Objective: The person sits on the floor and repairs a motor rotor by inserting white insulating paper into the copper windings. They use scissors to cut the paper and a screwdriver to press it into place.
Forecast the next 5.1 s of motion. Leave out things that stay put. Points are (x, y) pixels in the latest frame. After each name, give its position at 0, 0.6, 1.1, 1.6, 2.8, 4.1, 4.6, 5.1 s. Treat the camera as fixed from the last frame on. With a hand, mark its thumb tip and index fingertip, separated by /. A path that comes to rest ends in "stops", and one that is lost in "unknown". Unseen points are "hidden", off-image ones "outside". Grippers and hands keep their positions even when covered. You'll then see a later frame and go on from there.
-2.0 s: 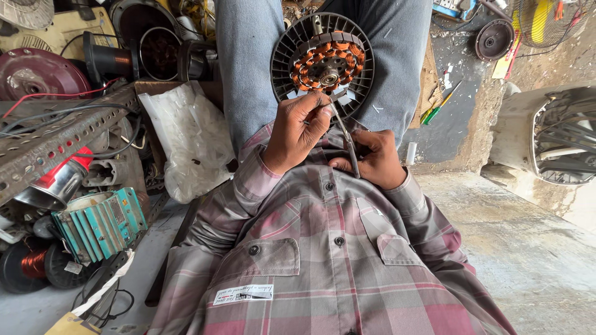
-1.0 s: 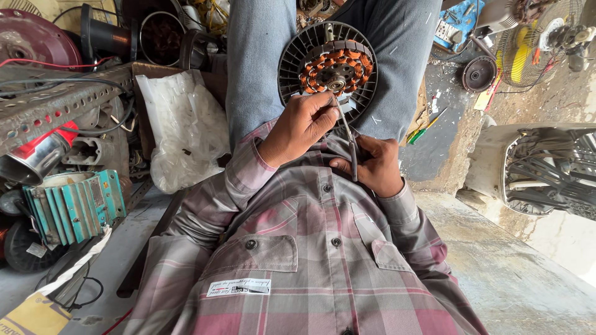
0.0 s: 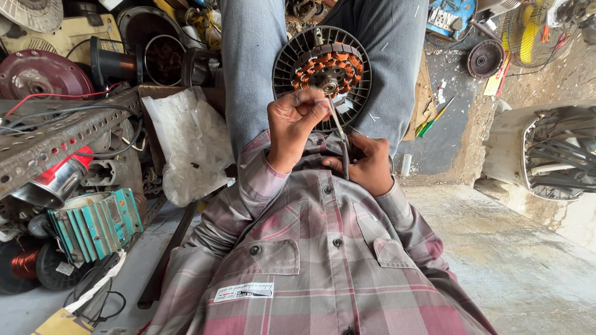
grey-handled scissors: (343, 140) (344, 138) (346, 137) (361, 130) (379, 123) (351, 140) (354, 140) (355, 136)
small white insulating paper piece: (328, 100) (330, 100) (335, 99) (329, 105) (343, 108) stops
left hand: (324, 105)/(323, 97) (327, 108)/(326, 104) (333, 107)/(332, 103) (321, 112)/(323, 107) (340, 116)/(338, 111) stops
right hand: (324, 162)/(347, 152) (325, 161)/(345, 150) (327, 160)/(348, 149) (338, 148)/(355, 144) (354, 139)/(376, 137) (335, 166)/(354, 156) (336, 167)/(358, 157) (338, 157)/(367, 152)

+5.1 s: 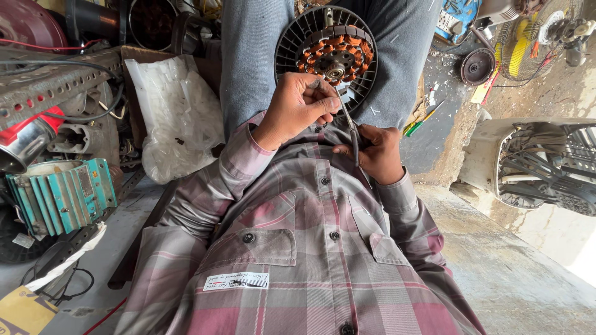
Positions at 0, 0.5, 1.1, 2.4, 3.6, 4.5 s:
grey-handled scissors: (353, 128) (346, 132) (346, 131) (396, 94) (378, 71) (378, 71)
small white insulating paper piece: (341, 98) (337, 91) (338, 96) (334, 93) (332, 116) (344, 125)
left hand: (338, 102)/(336, 102) (332, 92)/(330, 92) (336, 99)/(335, 98) (330, 95)/(326, 91) (327, 117)/(325, 113) (341, 128)/(338, 122)
right hand: (333, 148)/(362, 146) (325, 154)/(346, 146) (325, 154)/(344, 145) (368, 103)/(402, 101) (338, 115)/(335, 114) (352, 124)/(349, 123)

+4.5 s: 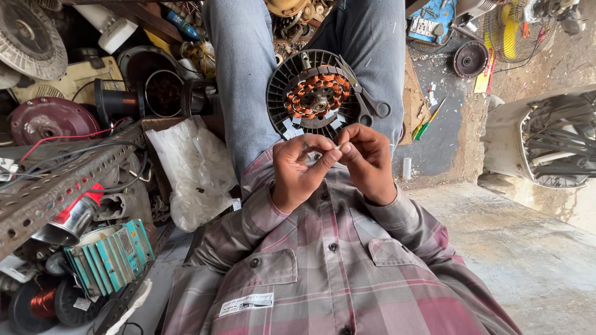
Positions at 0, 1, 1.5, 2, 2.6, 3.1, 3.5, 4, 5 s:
motor rotor with copper windings: (318, 93) (318, 93) (318, 93) (318, 93) (318, 93) (318, 93) (325, 95) (332, 102) (334, 113)
small white insulating paper piece: (338, 149) (333, 148) (335, 150) (336, 151) (330, 154) (339, 154) (350, 121) (344, 103) (344, 105)
left hand: (336, 152)/(331, 147) (329, 141)/(330, 147) (330, 145)/(329, 147) (332, 144)/(331, 149) (328, 149)/(325, 155) (334, 146)/(335, 145) (323, 103)/(304, 73) (332, 116)/(320, 92) (327, 123)/(336, 110)
right hand: (345, 147)/(343, 145) (341, 150)/(340, 144) (341, 151)/(340, 145) (345, 153)/(341, 146) (339, 155)/(336, 151) (341, 156)/(343, 143) (352, 123)/(356, 120) (350, 101)/(351, 100) (352, 107)/(348, 101)

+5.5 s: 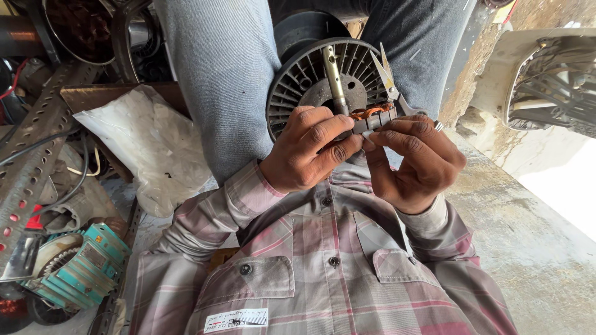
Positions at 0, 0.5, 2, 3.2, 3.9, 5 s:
motor rotor with copper windings: (352, 121) (351, 120) (345, 109) (352, 140) (354, 131) (354, 129)
left hand: (355, 151)/(365, 136) (349, 142)/(365, 134) (362, 122)/(356, 102) (376, 154)/(348, 158) (375, 154)/(357, 122) (379, 165)/(380, 156)
right hand: (371, 136)/(374, 132) (375, 136)/(372, 133) (374, 132)/(369, 129) (386, 165)/(402, 154) (412, 133)/(430, 112) outside

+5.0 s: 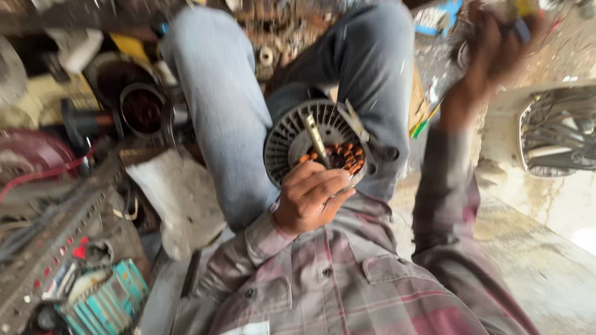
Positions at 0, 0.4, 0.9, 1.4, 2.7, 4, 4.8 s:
motor rotor with copper windings: (332, 164) (331, 164) (332, 165) (332, 165) (331, 164) (333, 163) (319, 145)
blue-handled screwdriver: (515, 30) (380, 153) (423, 193) (419, 198) (432, 199) (420, 138) (354, 156)
left hand: (353, 190)/(348, 179) (352, 193)/(343, 173) (353, 193)/(343, 174) (353, 195)/(345, 174) (354, 190)/(345, 173) (350, 190)/(339, 173) (274, 176)/(267, 175)
right hand: (479, 51)/(498, 31) (375, 150)/(379, 142) (418, 202)/(420, 191) (414, 198)/(416, 194) (424, 198)/(426, 193) (418, 144)/(416, 138) (307, 182)/(302, 173)

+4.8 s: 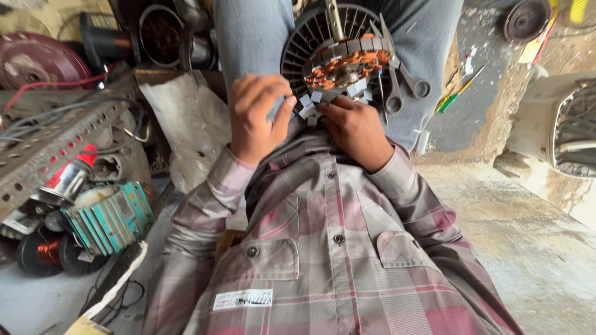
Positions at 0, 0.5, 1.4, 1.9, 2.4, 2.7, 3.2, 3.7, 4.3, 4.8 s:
motor rotor with copper windings: (346, 62) (346, 62) (346, 62) (346, 62) (346, 62) (346, 62) (346, 62) (346, 62) (358, 67) (359, 82)
small white insulating paper piece: hidden (328, 96) (366, 136) (372, 157) (365, 153) (366, 144) (371, 151) (375, 152) (388, 88) (376, 88)
left hand: (294, 97)/(287, 94) (314, 122)/(311, 118) (364, 138)/(361, 135) (375, 162)/(370, 156) (360, 148)/(360, 148) (365, 150)/(359, 142) (372, 149)/(365, 150) (376, 153)/(369, 150) (368, 86)/(366, 55) (354, 95)/(362, 87)
right hand: (327, 120)/(323, 109) (332, 111)/(330, 107) (377, 132)/(369, 129) (379, 154)/(374, 152) (360, 151)/(364, 146) (370, 146)/(370, 136) (378, 152)/(374, 143) (376, 150)/(380, 144) (396, 87)/(404, 88) (385, 88)/(384, 85)

